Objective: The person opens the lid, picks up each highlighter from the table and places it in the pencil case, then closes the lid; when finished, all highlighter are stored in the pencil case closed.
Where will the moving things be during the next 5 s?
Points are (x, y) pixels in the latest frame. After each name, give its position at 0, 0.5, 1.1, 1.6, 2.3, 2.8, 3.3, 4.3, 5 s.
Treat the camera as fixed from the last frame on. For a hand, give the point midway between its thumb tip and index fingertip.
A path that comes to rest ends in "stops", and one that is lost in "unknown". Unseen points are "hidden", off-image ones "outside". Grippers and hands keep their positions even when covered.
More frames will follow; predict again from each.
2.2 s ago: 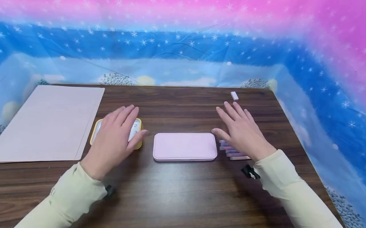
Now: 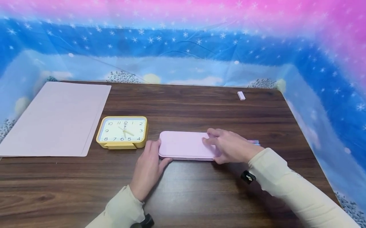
pink pencil case: (189, 145) (189, 146) (191, 147) (191, 139) (190, 136) stops
lilac and coral highlighter: (238, 143) (238, 143) (238, 143) (238, 143) (238, 143) (238, 143) (238, 143) (241, 141) (242, 133)
left hand: (164, 148) (163, 147) (162, 154) (163, 158) stops
right hand: (204, 149) (204, 146) (210, 138) (210, 116) (207, 110) (216, 110) (245, 122) (245, 139) (248, 133)

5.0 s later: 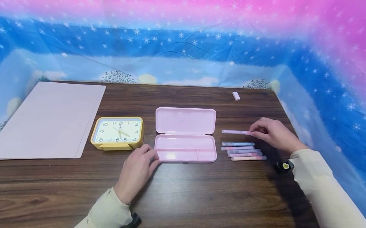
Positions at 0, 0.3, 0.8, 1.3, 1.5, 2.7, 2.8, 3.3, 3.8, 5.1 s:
lilac and coral highlighter: (237, 132) (227, 128) (195, 135) (185, 146) stops
light blue highlighter: (238, 144) (238, 144) (238, 144) (238, 144) (238, 144) (238, 144) (238, 144) (238, 144) (239, 144) (229, 129)
right hand: (244, 132) (235, 127) (205, 133) (194, 143) (194, 143) (230, 127) (236, 129) (249, 138) (245, 141) (238, 130)

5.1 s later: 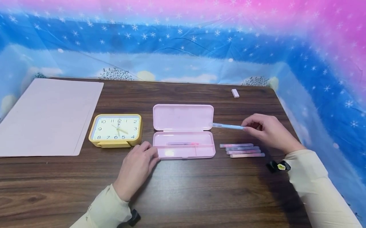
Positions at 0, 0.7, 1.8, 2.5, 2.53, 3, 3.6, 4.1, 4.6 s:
light blue highlighter: (228, 127) (190, 135) (185, 135) stops
right hand: (237, 128) (202, 132) (198, 136) (222, 131) (224, 131) (242, 135) (244, 141) (240, 140) (240, 139)

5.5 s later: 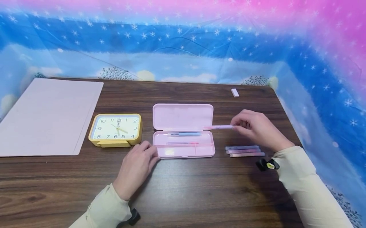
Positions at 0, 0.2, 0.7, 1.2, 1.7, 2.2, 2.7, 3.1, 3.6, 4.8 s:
pink and lavender highlighter: (218, 127) (209, 127) (189, 133) (184, 138) stops
right hand: (227, 126) (218, 125) (200, 130) (195, 135) (196, 135) (207, 132) (228, 133) (243, 137) (248, 142) (246, 142)

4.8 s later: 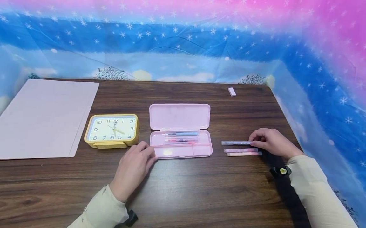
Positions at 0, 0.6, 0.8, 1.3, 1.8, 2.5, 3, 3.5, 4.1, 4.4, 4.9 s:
grey-blue highlighter: (237, 142) (234, 135) (229, 133) (214, 130) (194, 131) (181, 135) stops
right hand: (244, 141) (242, 136) (238, 134) (221, 129) (203, 129) (190, 132) (190, 132) (193, 131) (214, 129) (227, 132) (244, 140)

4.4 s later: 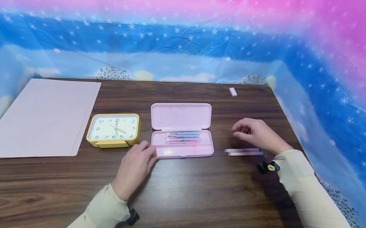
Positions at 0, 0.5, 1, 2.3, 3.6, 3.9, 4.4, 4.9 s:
pink and purple highlighter: (242, 150) (242, 150) (241, 150) (237, 146) (214, 135) (195, 138) (179, 150) (173, 152)
right hand: (228, 132) (244, 140) (246, 145) (242, 144) (220, 135) (204, 136) (190, 144) (184, 147)

